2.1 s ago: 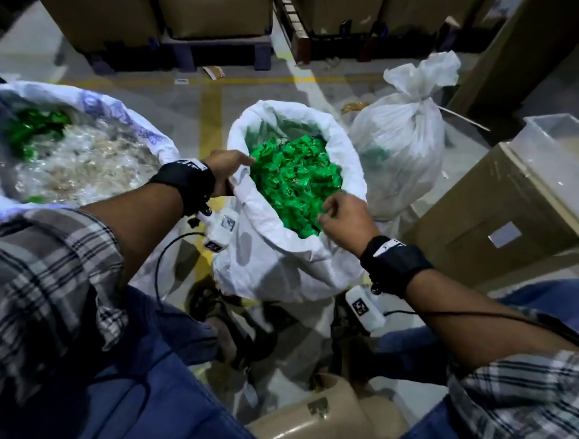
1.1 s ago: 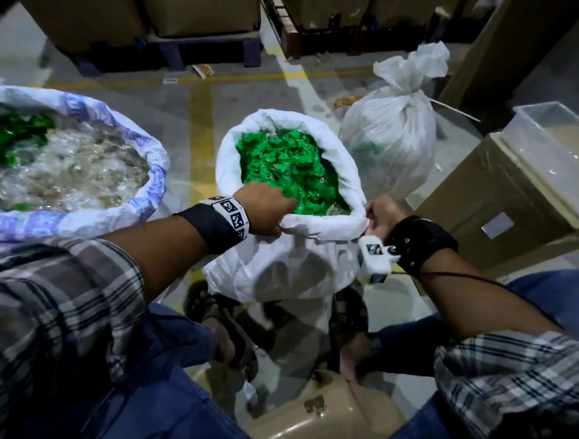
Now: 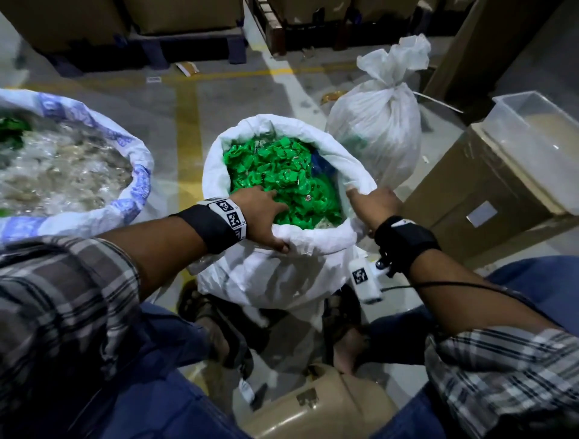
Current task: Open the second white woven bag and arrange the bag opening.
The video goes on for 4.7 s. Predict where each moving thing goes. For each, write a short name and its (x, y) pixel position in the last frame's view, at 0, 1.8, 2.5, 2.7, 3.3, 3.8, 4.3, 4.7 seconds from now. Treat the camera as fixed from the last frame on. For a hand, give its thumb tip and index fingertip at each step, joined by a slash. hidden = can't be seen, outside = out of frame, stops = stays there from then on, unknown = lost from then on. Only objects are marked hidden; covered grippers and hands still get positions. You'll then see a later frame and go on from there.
white woven bag of green plastic pieces: (282, 208) (279, 210) (275, 202) (271, 208) (273, 213) (271, 216) (264, 211) (251, 202)
left hand: (293, 251)/(292, 206) (226, 158)/(218, 172) (186, 172)/(190, 173) (205, 169)/(200, 176) (196, 144)/(193, 161) (216, 176)/(200, 182) (206, 154)/(192, 162) (162, 156)/(161, 163)
right hand: (353, 183)/(380, 192) (283, 253)/(271, 224) (283, 261)/(272, 209) (266, 262)/(265, 233) (279, 242)/(269, 197) (279, 224)/(278, 199) (279, 259)/(314, 239) (256, 225)/(281, 203)

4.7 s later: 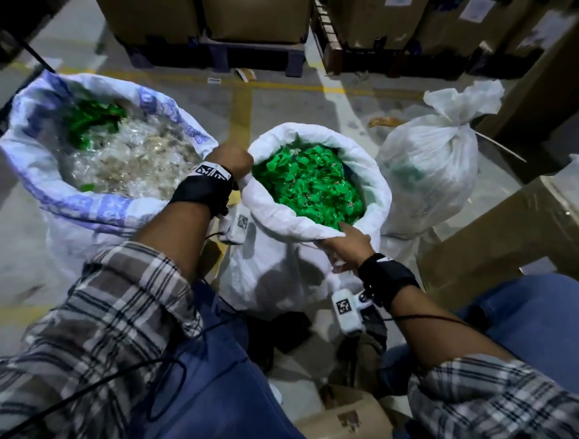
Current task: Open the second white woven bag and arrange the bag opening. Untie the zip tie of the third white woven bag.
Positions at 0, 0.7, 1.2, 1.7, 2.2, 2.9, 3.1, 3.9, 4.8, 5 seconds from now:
white woven bag of green plastic pieces: (306, 215) (288, 196) (277, 186) (261, 164) (273, 164) (275, 147) stops
smaller white woven bag with gathered neck: (430, 165) (430, 165) (430, 165) (430, 165) (430, 165) (430, 165) (429, 159) (399, 212) (394, 235) (395, 234)
white zip tie: (498, 145) (498, 145) (498, 145) (498, 145) (498, 145) (498, 145) (498, 145) (477, 199) (419, 199) (424, 195)
left hand: (241, 161)/(236, 166) (237, 158)/(199, 149) (209, 148)/(204, 154) (202, 143)/(191, 130) (232, 144)/(211, 125) (387, 177)/(381, 177) (390, 182)/(385, 182) (384, 181)/(385, 181) (427, 184)/(429, 188) (425, 181)/(441, 184)
right hand: (313, 240)/(336, 222) (299, 198)/(349, 198) (277, 192)/(313, 165) (262, 172)/(292, 148) (293, 165)/(309, 159) (423, 177)/(424, 174) (414, 168)/(427, 162) (393, 218)/(389, 217) (424, 203)/(427, 206) (435, 200)/(425, 192)

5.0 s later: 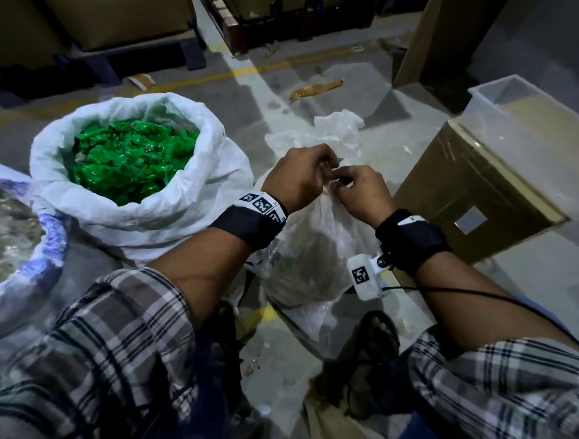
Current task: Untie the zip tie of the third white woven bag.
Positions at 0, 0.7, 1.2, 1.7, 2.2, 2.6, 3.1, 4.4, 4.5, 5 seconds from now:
smaller white woven bag with gathered neck: (317, 228) (309, 236) (317, 244) (313, 245) (312, 247) (311, 247) (307, 251) (304, 253) stops
white zip tie: (329, 178) (314, 193) (327, 199) (323, 203) (319, 207) (320, 208) (314, 214) (311, 217) stops
left hand: (315, 168)/(334, 165) (307, 188)/(318, 176) (321, 201)/(329, 189) (316, 203)/(317, 198) (313, 209)/(319, 203) (314, 211)/(322, 202) (308, 211)/(311, 207) (307, 215)/(307, 209) (306, 212)/(307, 210) (306, 216)/(303, 211)
right hand: (338, 184)/(327, 177) (327, 196)/(327, 199) (336, 194)/(332, 202) (336, 200)/(333, 203) (325, 206)/(327, 212) (334, 213)/(327, 210) (327, 213)/(318, 217) (323, 211)/(318, 217) (323, 212)/(318, 218) (317, 209)/(312, 217)

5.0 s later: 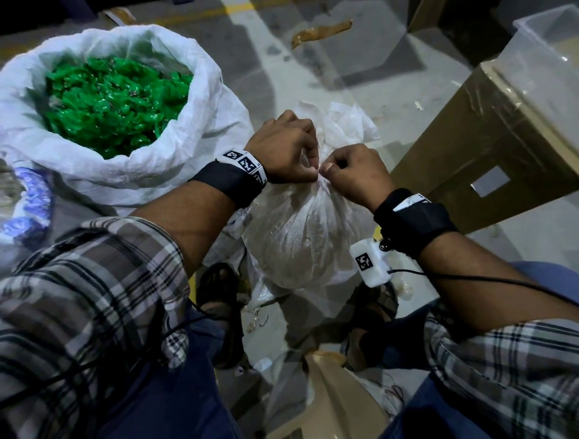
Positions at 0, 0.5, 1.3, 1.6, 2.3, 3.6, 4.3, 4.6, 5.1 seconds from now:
white zip tie: (319, 174) (311, 168) (306, 160) (311, 164) (345, 149) (357, 138) (376, 132) (377, 137) (382, 132)
left hand: (316, 173)/(311, 169) (300, 168)/(302, 168) (284, 145)/(299, 148) (288, 157)/(307, 160) (305, 148)/(312, 149) (325, 151)/(330, 151) (312, 170)/(314, 169) (318, 174)/(317, 172) (320, 168)/(313, 168)
right hand: (328, 166)/(322, 175) (332, 172)/(320, 173) (296, 177)/(316, 160) (311, 170)/(323, 159) (315, 161)/(326, 166) (331, 156)/(327, 155) (337, 172)/(342, 174) (332, 175)/(340, 176) (327, 168)/(335, 164)

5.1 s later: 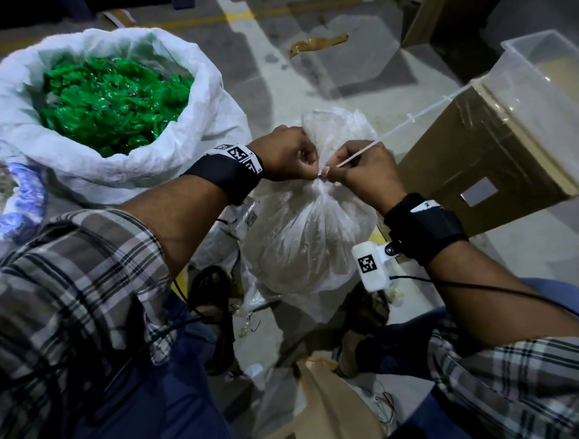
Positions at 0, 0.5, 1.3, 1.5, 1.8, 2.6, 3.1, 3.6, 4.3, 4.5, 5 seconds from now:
white zip tie: (378, 141) (368, 181) (372, 163) (372, 154) (373, 138) (303, 148) (304, 148) (308, 153) (308, 158) stops
left hand: (317, 173)/(311, 173) (309, 172)/(310, 168) (308, 169)/(314, 164) (310, 168)/(315, 163) (311, 166)/(312, 161) (311, 167)/(315, 164) (314, 167)/(319, 163) (310, 168)/(317, 164) (309, 169)/(312, 165) (311, 170)/(315, 165) (310, 171)/(317, 165)
right hand: (324, 174)/(332, 170) (311, 173)/(318, 171) (317, 172)/(321, 168) (318, 171)/(325, 171) (315, 173)/(318, 166) (335, 166)/(333, 174) (334, 163)/(333, 173) (338, 165)/(337, 175) (323, 172)/(322, 171) (330, 169)/(330, 177) (328, 173)/(329, 176)

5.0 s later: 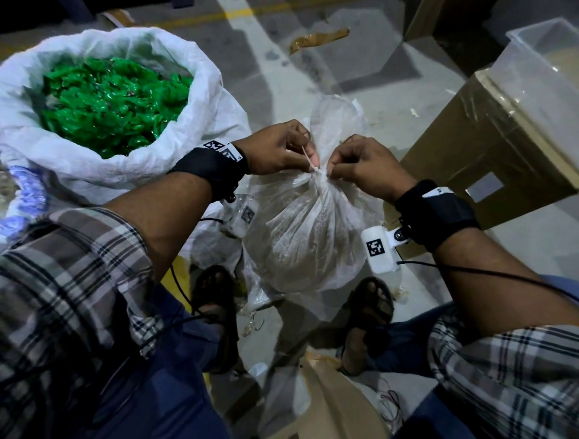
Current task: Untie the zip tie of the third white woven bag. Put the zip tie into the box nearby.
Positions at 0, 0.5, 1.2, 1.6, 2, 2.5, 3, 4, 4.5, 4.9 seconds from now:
smaller white woven bag with gathered neck: (312, 217) (313, 216) (312, 215) (312, 215) (308, 212) (312, 213) (321, 214) (358, 212) stops
white zip tie: (308, 158) (315, 167) (315, 168) (329, 151) (331, 141) (373, 116) (501, 118) (545, 115) outside outside
left hand: (311, 169)/(318, 163) (313, 172)/(320, 167) (309, 169)/(315, 165) (329, 150)/(330, 149) (324, 136)/(328, 136) (330, 154)/(325, 155) (333, 153)/(331, 140) (545, 93)/(539, 101) (578, 41)/(569, 53) (565, 92)/(561, 92)
right hand: (329, 171)/(331, 174) (332, 171)/(336, 175) (338, 179)/(340, 181) (319, 168)/(335, 159) (319, 155)/(321, 148) (393, 101)/(389, 106) (532, 42)/(517, 39) outside outside outside

